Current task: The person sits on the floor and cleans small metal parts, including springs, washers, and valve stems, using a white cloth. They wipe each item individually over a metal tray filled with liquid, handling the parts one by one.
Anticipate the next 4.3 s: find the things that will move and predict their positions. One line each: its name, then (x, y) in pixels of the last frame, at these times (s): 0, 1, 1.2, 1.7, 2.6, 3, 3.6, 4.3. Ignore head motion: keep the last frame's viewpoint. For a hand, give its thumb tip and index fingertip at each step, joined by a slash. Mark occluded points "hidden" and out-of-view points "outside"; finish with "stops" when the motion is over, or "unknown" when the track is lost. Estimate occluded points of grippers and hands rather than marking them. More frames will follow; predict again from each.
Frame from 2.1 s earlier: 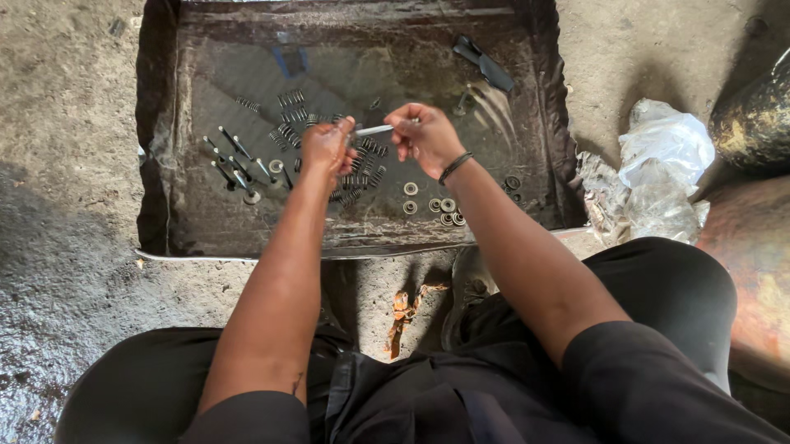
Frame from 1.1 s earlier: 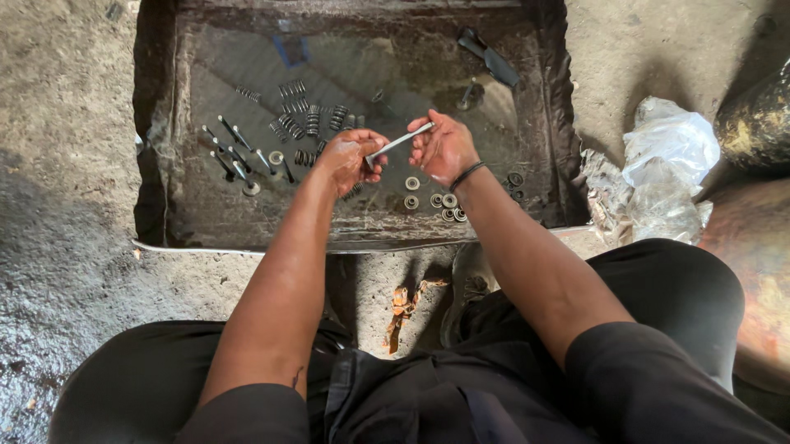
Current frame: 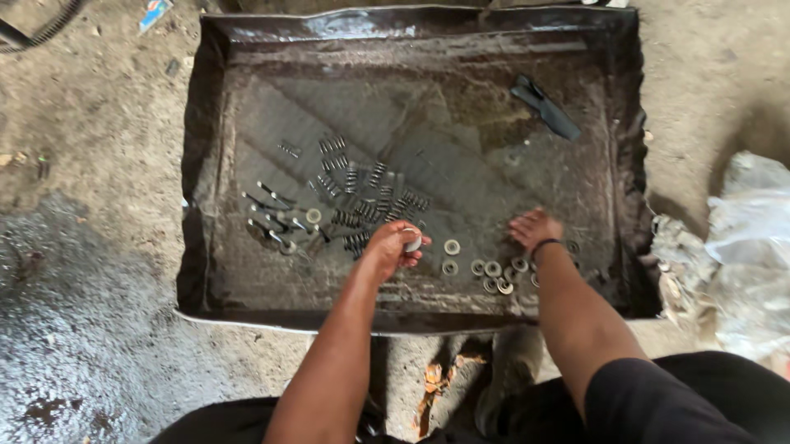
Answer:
shiny silver engine valve: (410, 239) (412, 246) (408, 243) (404, 247) (405, 247) (403, 252) (391, 213) hidden
left hand: (416, 231)/(419, 234) (412, 226)/(420, 232) (414, 244)/(419, 228) (412, 240)/(415, 241) (408, 243)/(410, 236) (399, 231)/(409, 241) (363, 195)/(409, 201) (382, 196)/(434, 185)
right hand: (540, 212)/(521, 202) (517, 194)/(519, 192) (492, 210)/(481, 219) (421, 198)/(412, 198) (410, 215)/(401, 218) (504, 202)/(492, 203) (396, 212)/(387, 204) (402, 194)/(420, 184)

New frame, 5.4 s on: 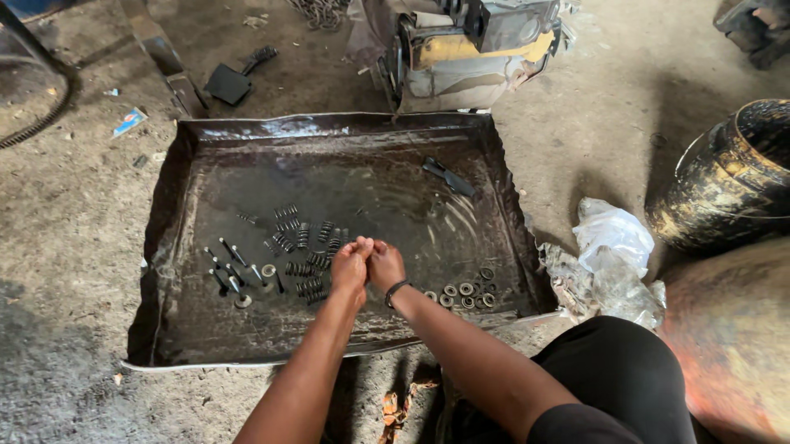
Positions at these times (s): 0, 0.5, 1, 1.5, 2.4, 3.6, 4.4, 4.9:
shiny silver engine valve: hidden hidden (355, 257) (364, 255) (363, 263) (360, 282) (356, 275) (352, 278)
left hand: (370, 242)/(368, 244) (368, 248)/(365, 248) (355, 236)/(356, 243) (357, 235)/(362, 246) (343, 230)/(362, 251) (359, 258)/(360, 272) (357, 262)/(358, 265) (343, 252)/(353, 262)
right hand: (366, 246)/(365, 250) (362, 258)/(359, 257) (350, 268)/(348, 255) (355, 255)/(353, 254) (364, 257)/(357, 253) (409, 257)/(405, 275) (456, 244)/(446, 255) (344, 259)/(339, 257)

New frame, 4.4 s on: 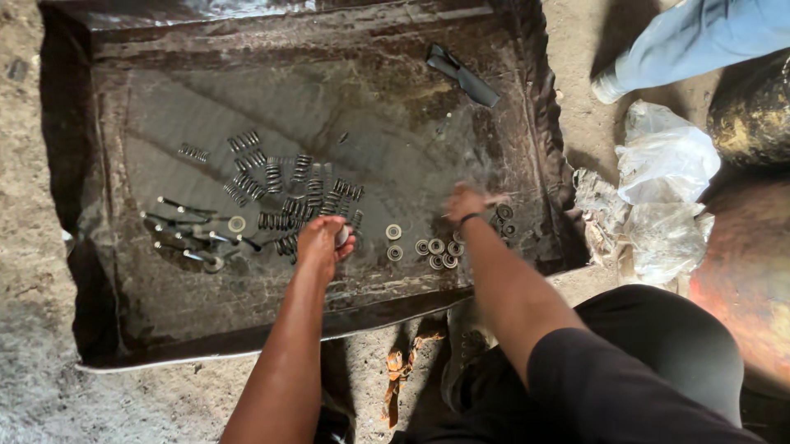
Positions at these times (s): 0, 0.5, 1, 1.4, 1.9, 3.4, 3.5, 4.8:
shiny silver engine valve: (341, 234) (337, 239) (336, 220) (335, 219) (334, 217) (343, 257) (344, 259) (237, 277)
left hand: (339, 219)/(341, 221) (320, 209)/(335, 217) (321, 206)/(336, 209) (315, 209)/(325, 206) (317, 205)/(311, 214) (325, 240)/(325, 240) (327, 246)/(327, 245) (235, 269)/(231, 269)
right hand: (458, 175)/(446, 188) (322, 227)/(316, 224) (437, 182)/(433, 187) (321, 200)/(319, 205) (429, 175)/(424, 178) (370, 237)/(371, 240) (368, 231)/(367, 235) (397, 251)/(397, 256)

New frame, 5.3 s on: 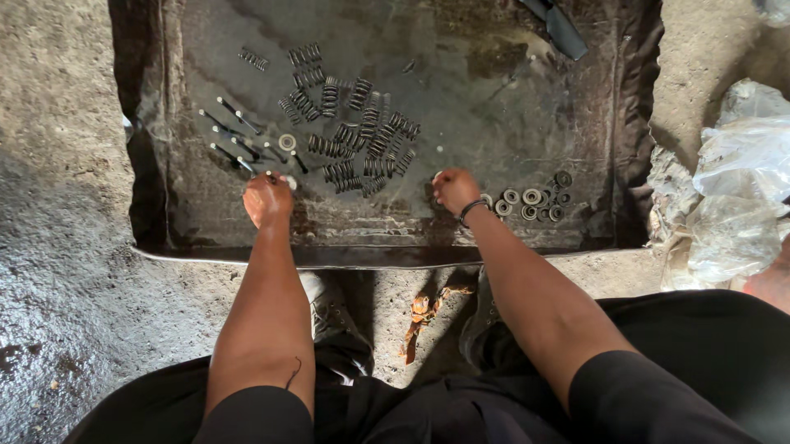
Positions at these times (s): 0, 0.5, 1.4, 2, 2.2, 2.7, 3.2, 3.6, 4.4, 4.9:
dark engine valve: (415, 74) (415, 74) (415, 74) (421, 134) (407, 154) (391, 168) (383, 166) (376, 164) (372, 167) (377, 155)
left hand: (281, 177)/(277, 177) (275, 185)/(265, 185) (381, 190)/(379, 194) (395, 171)/(382, 142) (406, 172)/(401, 159) (393, 140)/(405, 150) (377, 138)/(378, 142) (377, 130)/(382, 150) (376, 136)/(376, 149) (374, 140)/(374, 149)
right hand: (438, 185)/(436, 187) (479, 167)/(482, 170) (432, 115)/(440, 105) (427, 113)/(436, 120) (423, 119)/(432, 133) (505, 140)/(495, 150) (387, 123)/(382, 134) (484, 115)/(476, 115) (461, 96)/(453, 101) (396, 122)/(393, 134)

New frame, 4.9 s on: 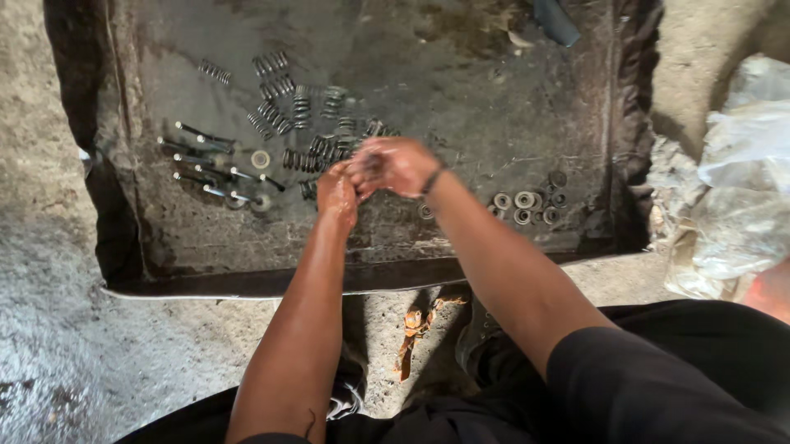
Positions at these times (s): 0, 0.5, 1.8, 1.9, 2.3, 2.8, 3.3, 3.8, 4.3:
dark engine valve: (361, 174) (365, 166) (400, 196) (397, 195) (413, 217) (396, 189) (412, 169) (408, 173) (417, 171)
left hand: (355, 158)/(356, 166) (377, 162)/(373, 161) (397, 199)/(401, 201) (391, 208)/(402, 194) (386, 194)/(403, 176) (383, 173)/(385, 185) (384, 185)/(388, 178) (379, 180)/(379, 179) (389, 179)/(396, 184)
right hand: (374, 141)/(372, 153) (380, 182)/(377, 172) (389, 202)/(390, 202) (390, 204)/(388, 215) (402, 220)/(397, 235) (412, 212)/(429, 216) (429, 159)/(435, 161) (388, 196)/(397, 200) (388, 185)/(402, 195)

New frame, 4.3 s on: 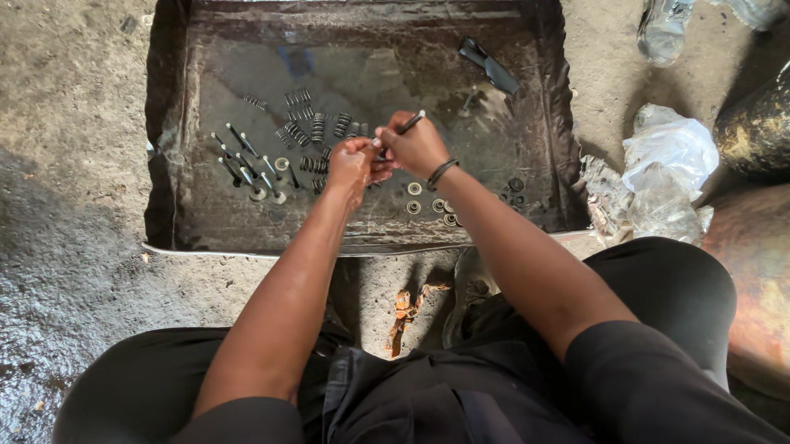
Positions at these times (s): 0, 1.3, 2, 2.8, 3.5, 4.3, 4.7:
dark engine valve: (399, 133) (385, 133) (384, 144) (391, 138) (360, 147) (343, 147) (347, 134)
left hand: (378, 139)/(383, 146) (370, 139)/(371, 145) (374, 137)/(367, 145) (368, 133)/(360, 134) (352, 134)/(365, 143) (346, 138)/(348, 140) (341, 148)/(342, 144)
right hand: (378, 132)/(388, 143) (371, 142)/(380, 145) (373, 153)/(379, 151) (375, 141)/(383, 147) (463, 155)/(449, 162) (350, 107)/(346, 116) (452, 155)/(444, 159)

